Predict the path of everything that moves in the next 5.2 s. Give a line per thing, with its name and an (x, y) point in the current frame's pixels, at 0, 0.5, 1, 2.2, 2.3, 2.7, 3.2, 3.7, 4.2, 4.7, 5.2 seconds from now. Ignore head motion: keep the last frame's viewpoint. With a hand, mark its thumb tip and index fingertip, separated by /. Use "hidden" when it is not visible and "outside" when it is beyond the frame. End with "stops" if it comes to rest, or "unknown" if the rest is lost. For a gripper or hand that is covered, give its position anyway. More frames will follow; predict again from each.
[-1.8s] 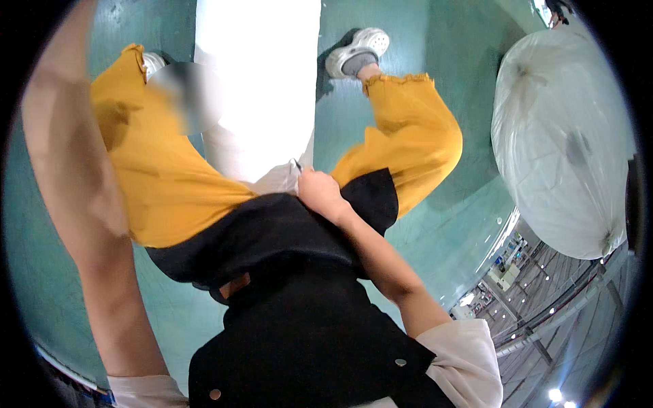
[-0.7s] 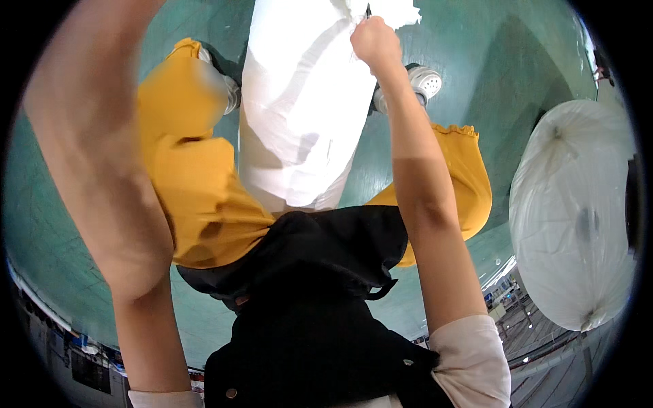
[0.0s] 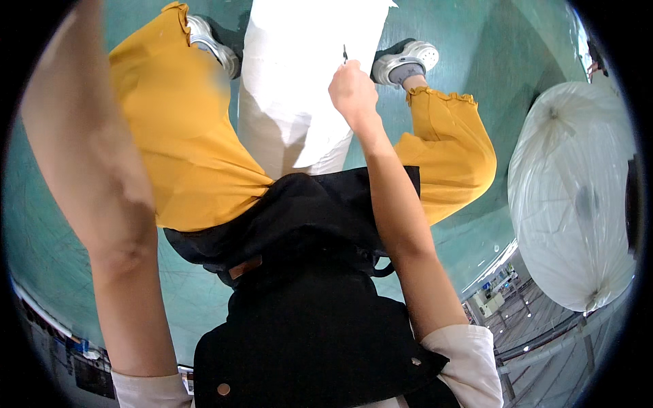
pink utility knife: (345, 57) (330, 136) hidden (360, 3) (363, 8) (343, 64) (323, 157) (331, 152) (341, 147) outside outside
layers of white fabric on a roll: (310, 51) (310, 51) (310, 51) (310, 51) (310, 51) (310, 51) (310, 51) (300, 11) (303, 3) (313, 3) (328, 3)
right hand: (339, 69)/(349, 76) (329, 150)/(335, 152) (378, 85)/(378, 88) (355, 11)/(362, 17) (356, 21)/(362, 28) (341, 74)/(346, 80) (324, 165)/(329, 169) (330, 151)/(328, 165) (340, 144)/(346, 159) outside/(415, 0) outside

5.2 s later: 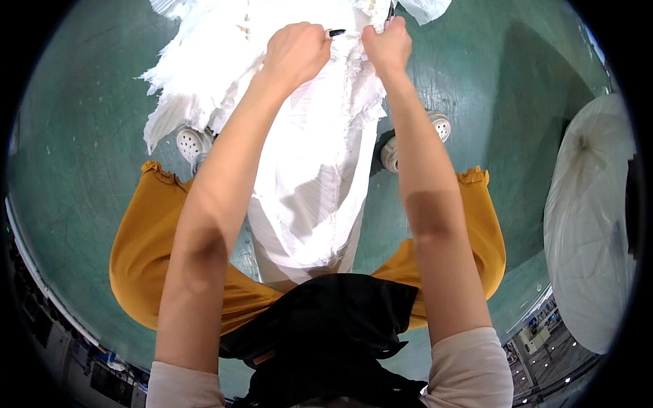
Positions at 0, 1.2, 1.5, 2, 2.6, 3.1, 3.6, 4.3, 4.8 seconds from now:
pink utility knife: (391, 16) (358, 51) (360, 53) (450, 77) (380, 87) (354, 64) (345, 115) (344, 241) (356, 68)
pink utility knife: (333, 33) (335, 61) (333, 68) (223, 92) (251, 94) (327, 88) (240, 68) (189, 138) (180, 141)
layers of white fabric on a roll: (321, 97) (319, 112) (316, 115) (317, 112) (309, 139) (310, 134) (297, 142) stops
left hand: (326, 39)/(318, 43) (330, 67)/(321, 73) (331, 69)/(326, 73) (230, 91)/(228, 91) (262, 100)/(263, 115) (322, 89)/(328, 75) (253, 68)/(266, 67) (171, 82)/(207, 85) (164, 80)/(200, 79)
right hand: (367, 24)/(388, 28) (351, 65)/(345, 63) (355, 69)/(351, 70) (434, 80)/(432, 78) (377, 92)/(367, 100) (349, 73)/(352, 88) (340, 128)/(346, 141) (342, 251)/(348, 255) (349, 76)/(355, 91)

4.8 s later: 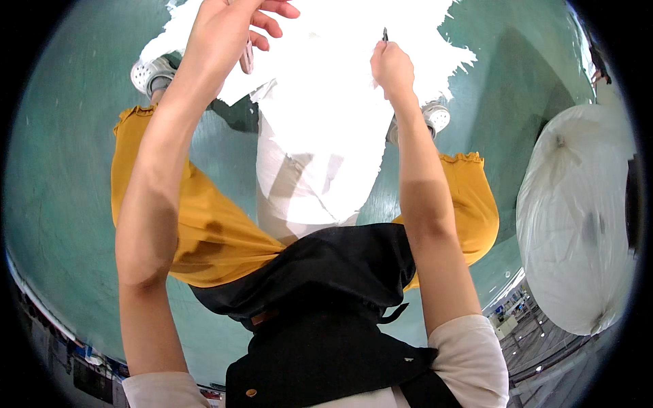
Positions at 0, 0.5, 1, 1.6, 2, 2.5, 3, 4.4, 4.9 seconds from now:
pink utility knife: (385, 38) (364, 108) (345, 220) (388, 35) (360, 138) (367, 195) (375, 53) (393, 64) (394, 29)
pink utility knife: (246, 53) (245, 45) (241, 55) (237, 40) (254, 54) (241, 35) (235, 32) hidden (318, 126)
left hand: outside/(288, 1) outside outside outside outside outside outside (381, 167)/(362, 191) (340, 121)/(318, 156)
right hand: (379, 44)/(379, 58) (359, 118)/(367, 126) (344, 229)/(352, 232) (381, 45)/(384, 56) (355, 147)/(362, 153) (365, 203)/(371, 207) (369, 58)/(376, 68) (390, 73)/(390, 82) (384, 44)/(386, 55)

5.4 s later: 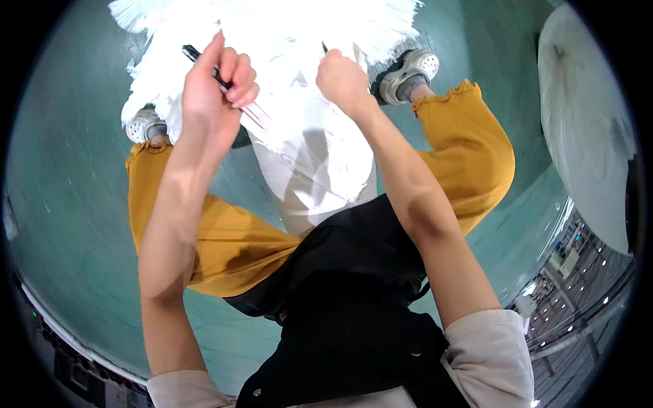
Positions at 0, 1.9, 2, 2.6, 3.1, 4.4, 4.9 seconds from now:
pink utility knife: (325, 49) (316, 30) (317, 31) (325, 72) (344, 74) hidden (342, 132)
pink utility knife: (220, 82) (289, 22) (290, 22) (288, 23) (278, 26) hidden hidden
layers of white fabric on a roll: (291, 71) (292, 69) (292, 70) (294, 74) (301, 73) (305, 71) (303, 81)
left hand: (221, 38)/(219, 77) (287, 24)/(283, 23) (288, 27)/(283, 30) (287, 28)/(288, 32) (280, 28)/(279, 33) (290, 24)/(285, 28) (288, 14)/(286, 21)
right hand: (326, 64)/(334, 66) (318, 47)/(326, 43) (319, 51)/(327, 47) (327, 91)/(337, 89) (343, 92)/(353, 97) (324, 33)/(331, 37) (346, 146)/(354, 148)

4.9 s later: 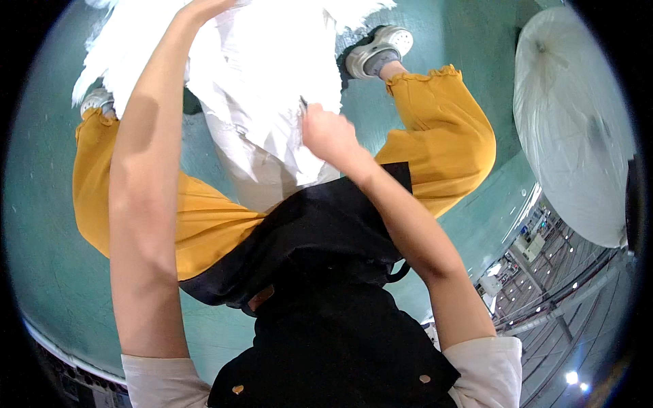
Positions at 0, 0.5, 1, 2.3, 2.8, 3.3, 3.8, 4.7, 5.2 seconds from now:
pink utility knife: (304, 105) outside outside (296, 3) (308, 109) (293, 44) outside outside outside
pink utility knife: hidden outside outside hidden outside outside outside (275, 5) (273, 3)
layers of white fabric on a roll: (265, 51) (266, 27) (260, 32) (256, 39) (265, 36) (262, 28) (268, 25) (277, 39) (273, 40)
left hand: outside outside outside outside/(247, 0) outside/(231, 2) outside/(237, 1) outside (263, 5)/outside (268, 7)/(264, 2)
right hand: (308, 120)/(317, 123) outside/(298, 2) (293, 5)/(294, 9) (291, 22)/(298, 29) (313, 112)/(323, 115) (295, 62)/(304, 63) (295, 11)/(305, 17) (297, 3)/(307, 5) (297, 11)/(306, 14)

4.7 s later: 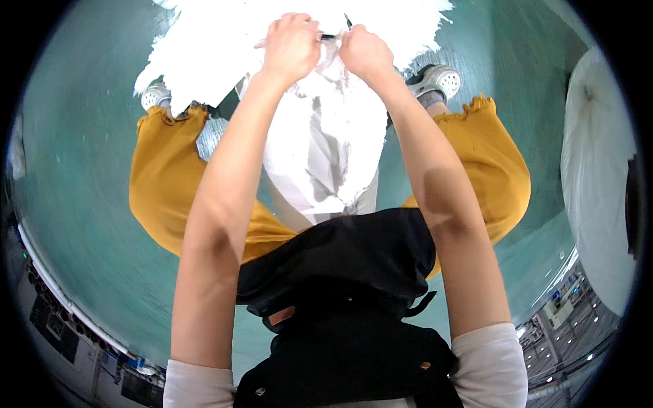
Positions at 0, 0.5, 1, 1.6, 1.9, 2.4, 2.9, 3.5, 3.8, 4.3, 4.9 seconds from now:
pink utility knife: (349, 24) (349, 30) (346, 37) (341, 49) (340, 51) (342, 56) (345, 123) (351, 116) (368, 124) (385, 111) (380, 61)
pink utility knife: (323, 37) (324, 34) (333, 33) (319, 42) (317, 42) (318, 44) (309, 42) (281, 56) (326, 56) (317, 93) (339, 133)
layers of white fabric on a roll: (324, 69) (323, 70) (320, 77) (315, 86) (315, 88) (315, 89) (327, 81) (317, 87) (331, 81) (333, 87) (338, 87)
left hand: (313, 36)/(318, 21) (319, 38)/(316, 33) (329, 38)/(319, 40) (320, 41)/(314, 28) (318, 43)/(314, 43) (317, 45)/(313, 45) (315, 44)/(310, 34) (282, 57)/(272, 62) (314, 49)/(315, 43) (307, 86)/(310, 85) (330, 121)/(331, 117)
right hand: (345, 37)/(355, 40) (345, 45)/(354, 48) (343, 53)/(353, 53) (340, 70)/(348, 64) (337, 70)/(347, 69) (338, 66)/(347, 67) (343, 136)/(353, 139) (350, 124)/(358, 126) (364, 132)/(369, 141) (382, 116)/(384, 128) (357, 77)/(383, 72)

